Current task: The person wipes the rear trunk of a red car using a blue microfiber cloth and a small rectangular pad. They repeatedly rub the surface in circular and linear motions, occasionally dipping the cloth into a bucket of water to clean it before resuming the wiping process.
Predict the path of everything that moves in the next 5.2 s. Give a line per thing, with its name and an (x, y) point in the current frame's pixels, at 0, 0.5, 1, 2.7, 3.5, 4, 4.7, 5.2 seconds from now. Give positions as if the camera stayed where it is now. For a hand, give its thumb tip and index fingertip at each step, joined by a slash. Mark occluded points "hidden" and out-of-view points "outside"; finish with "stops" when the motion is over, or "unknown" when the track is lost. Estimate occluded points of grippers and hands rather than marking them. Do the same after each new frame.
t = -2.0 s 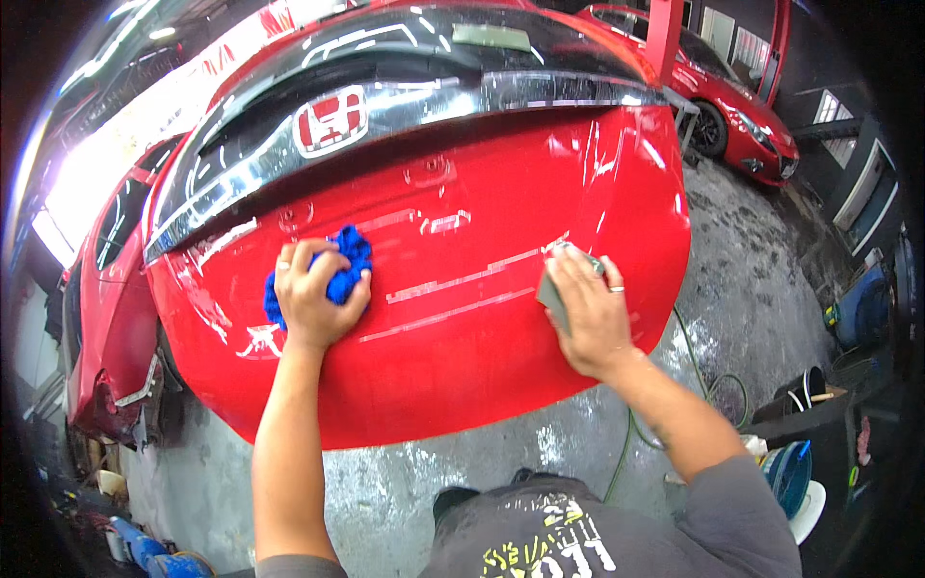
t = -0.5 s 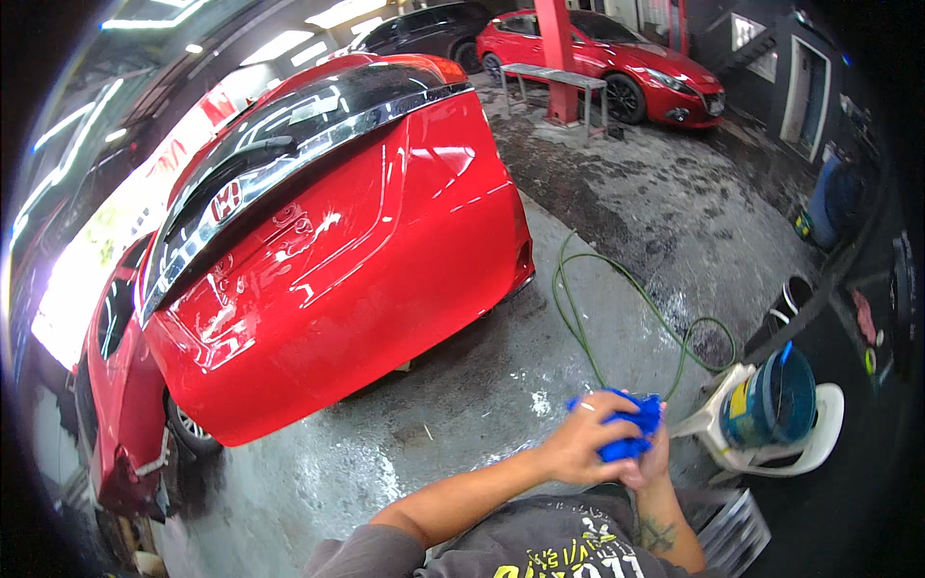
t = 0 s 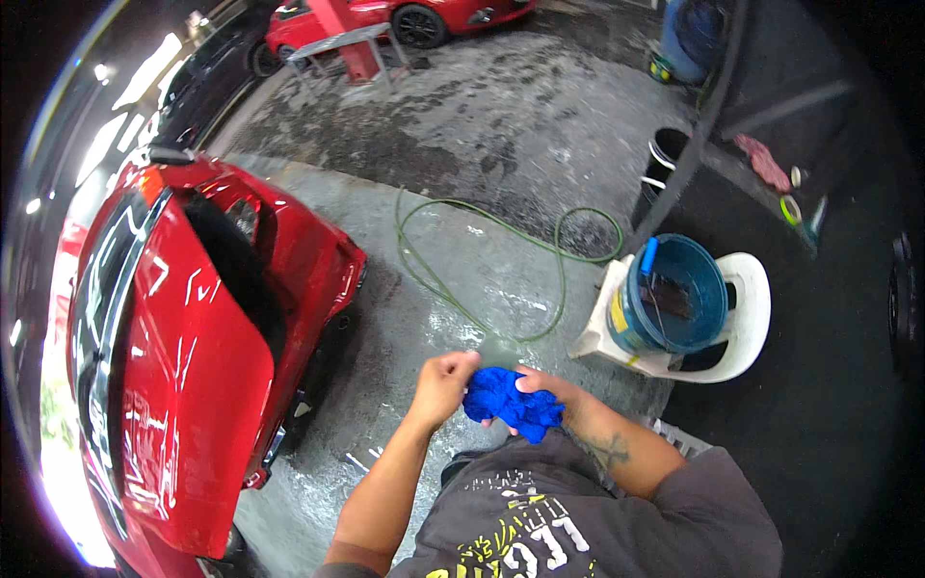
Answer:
blue microfiber cloth: (512, 402) (690, 332) hidden (304, 360) (151, 496) (139, 490) stops
small gray rectangular pad: (496, 353) (356, 446) (352, 555) outside (160, 525) (138, 498) (145, 500) (125, 495)
left hand: (473, 355)/(477, 373) (338, 432)/(344, 441) (359, 554)/(342, 561) outside (168, 523)/(157, 524) (144, 493)/(130, 495) (148, 495)/(133, 495) (123, 484)/(120, 491)
right hand: (520, 384)/(480, 385) (689, 300)/(684, 300) (577, 332)/(581, 331) (285, 339)/(285, 331) (151, 497)/(143, 497) (140, 490)/(130, 489) stops

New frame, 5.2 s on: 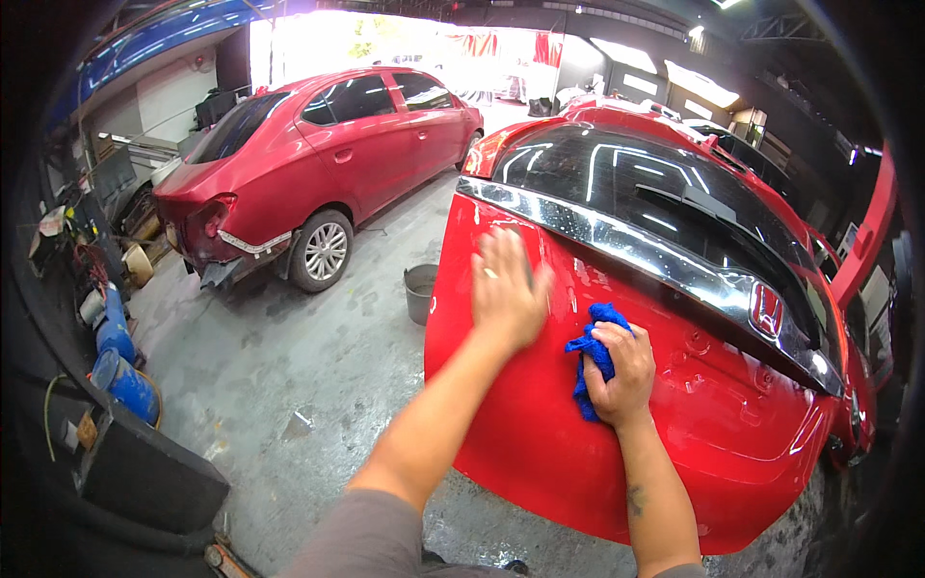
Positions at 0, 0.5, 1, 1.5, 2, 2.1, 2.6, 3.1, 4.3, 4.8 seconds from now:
small gray rectangular pad: (502, 251) (469, 209) (502, 236) (450, 212) (467, 293) (456, 234) (451, 243) (454, 211) (483, 370) (443, 391)
left hand: (541, 265)/(498, 232) (507, 205)/(459, 194) (520, 226)/(465, 209) (505, 215)/(455, 196) (489, 343)/(469, 279) (489, 275)/(460, 224) (483, 280)/(454, 231) (486, 241)/(457, 201) (538, 392)/(487, 351) (472, 409)/(443, 356)

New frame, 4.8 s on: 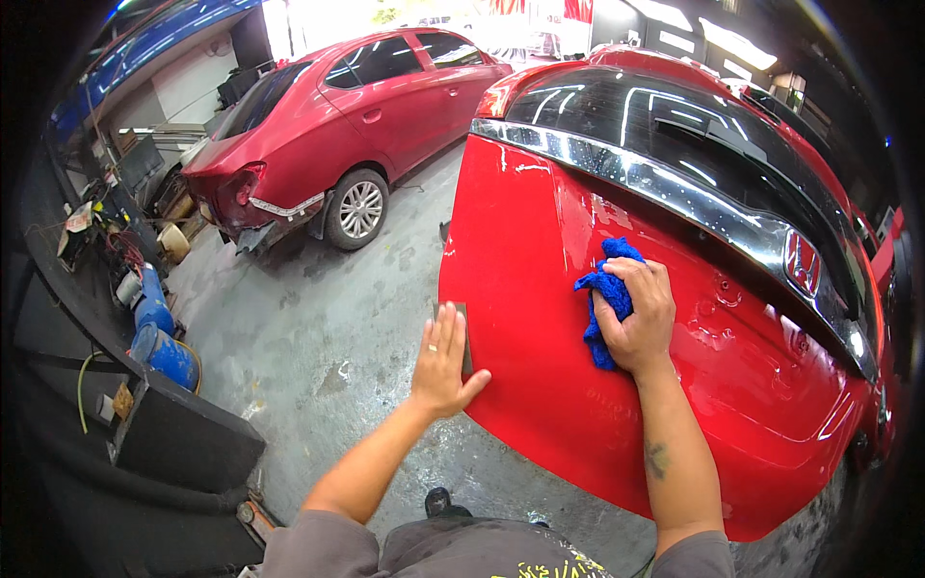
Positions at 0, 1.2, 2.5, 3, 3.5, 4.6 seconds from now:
blue microfiber cloth: (607, 298) (602, 293) (602, 269) (611, 269) (620, 271) (612, 268)
small gray rectangular pad: (460, 334) (520, 244) (511, 177) (536, 202) (548, 273) (531, 294)
left hand: (489, 354)/(460, 298) (562, 291)/(531, 239) (558, 213)/(523, 167) (573, 236)/(537, 181) (574, 288)/(543, 227) (570, 348)/(540, 269)
right hand: (601, 294)/(611, 269) (591, 288)/(601, 260) (594, 274)/(607, 244) (603, 274)/(615, 243) stops

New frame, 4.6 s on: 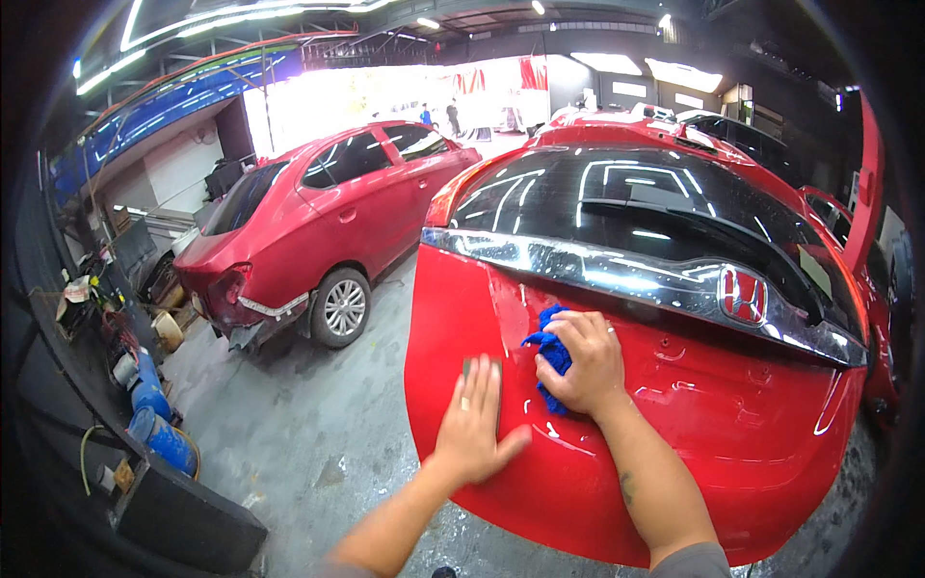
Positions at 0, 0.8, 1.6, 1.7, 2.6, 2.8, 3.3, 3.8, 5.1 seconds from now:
small gray rectangular pad: (486, 384) (486, 305) (456, 280) (429, 270) (432, 316) (427, 296) (445, 294) (467, 304) (465, 280)
left hand: (528, 427)/(491, 362) (529, 310)/(483, 284) (498, 269)/(450, 258) (481, 262)/(437, 252) (458, 343)/(431, 299) (467, 315)/(429, 283) (488, 309)/(449, 275) (506, 328)/(467, 289) (500, 312)/(478, 272)

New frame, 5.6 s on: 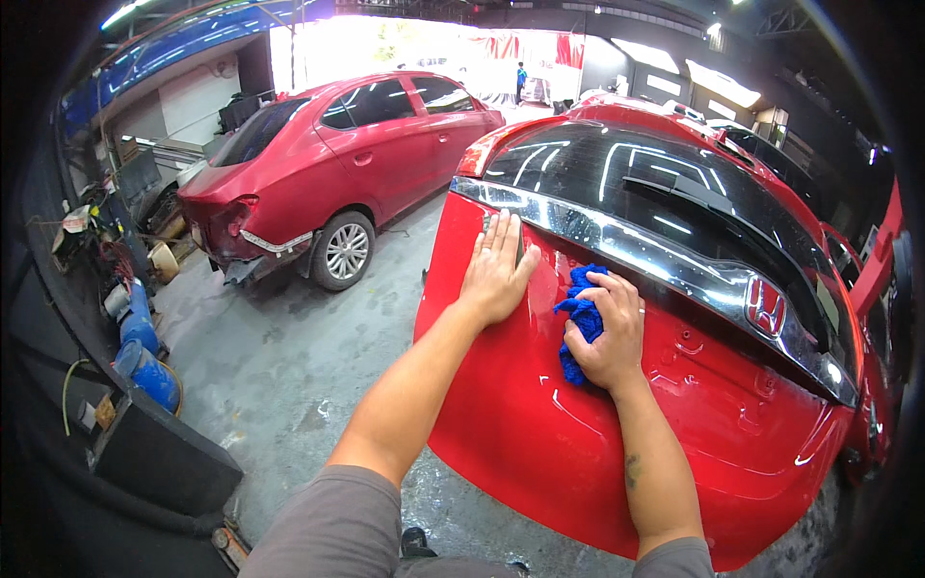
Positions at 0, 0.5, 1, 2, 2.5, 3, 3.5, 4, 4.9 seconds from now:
blue microfiber cloth: (582, 321) (585, 322) (578, 322) (560, 323) (561, 320) (560, 321) (558, 319) stops
small gray rectangular pad: (496, 230) (475, 227) (463, 251) (458, 301) (471, 277) (484, 273) (505, 300) (484, 275) (512, 246)
left hand: (539, 280)/(515, 233) (515, 271)/(490, 226) (490, 291)/(464, 247) (476, 346)/(457, 294) (489, 313)/(469, 260) (507, 316)/(478, 260) (527, 315)/(493, 267) (518, 292)/(474, 255) (531, 281)/(511, 232)
right hand: (576, 324)/(584, 298) (580, 328)/(588, 302) (583, 322)/(583, 289) (545, 337)/(548, 321) (547, 340)/(547, 320) (544, 340)/(547, 321) (541, 341)/(546, 319) (537, 342)/(544, 319) (546, 328)/(557, 308)

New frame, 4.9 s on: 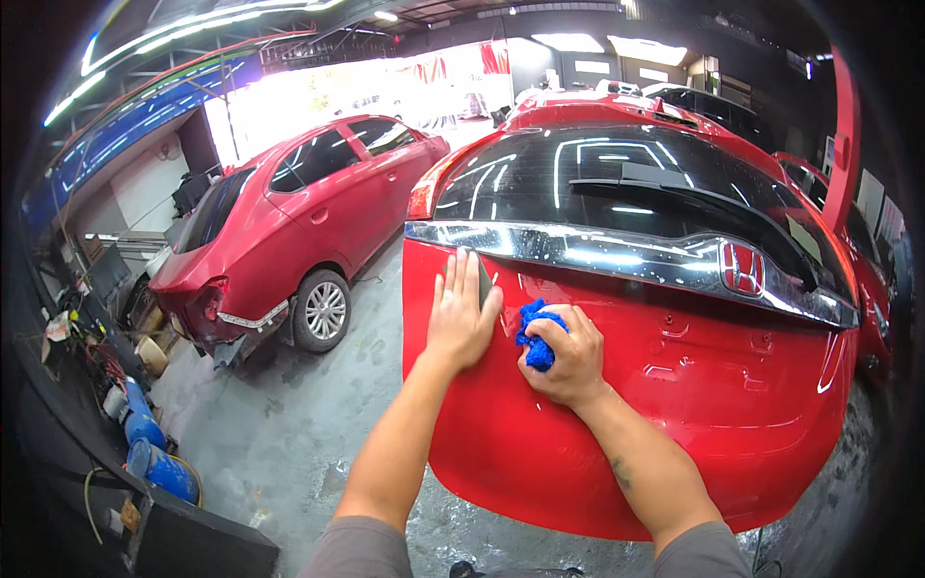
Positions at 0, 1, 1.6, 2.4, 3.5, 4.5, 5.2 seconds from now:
blue microfiber cloth: (539, 334) (552, 328) (545, 327) (537, 326) (523, 356) (520, 356) (545, 356)
small gray rectangular pad: (478, 279) (489, 283) (440, 258) (423, 261) (495, 472) (448, 441) (468, 470)
left hand: (506, 308)/(475, 265) (507, 281)/(471, 260) (462, 250)/(422, 247) (448, 272)/(415, 246) (523, 464)/(464, 461) (489, 447)/(433, 427) (508, 486)/(467, 438)
right hand: (531, 352)/(536, 331) (540, 343)/(545, 322) (534, 346)/(539, 325) (531, 345)/(532, 323) (522, 380)/(515, 359) (522, 377)/(515, 360) (545, 373)/(541, 357)

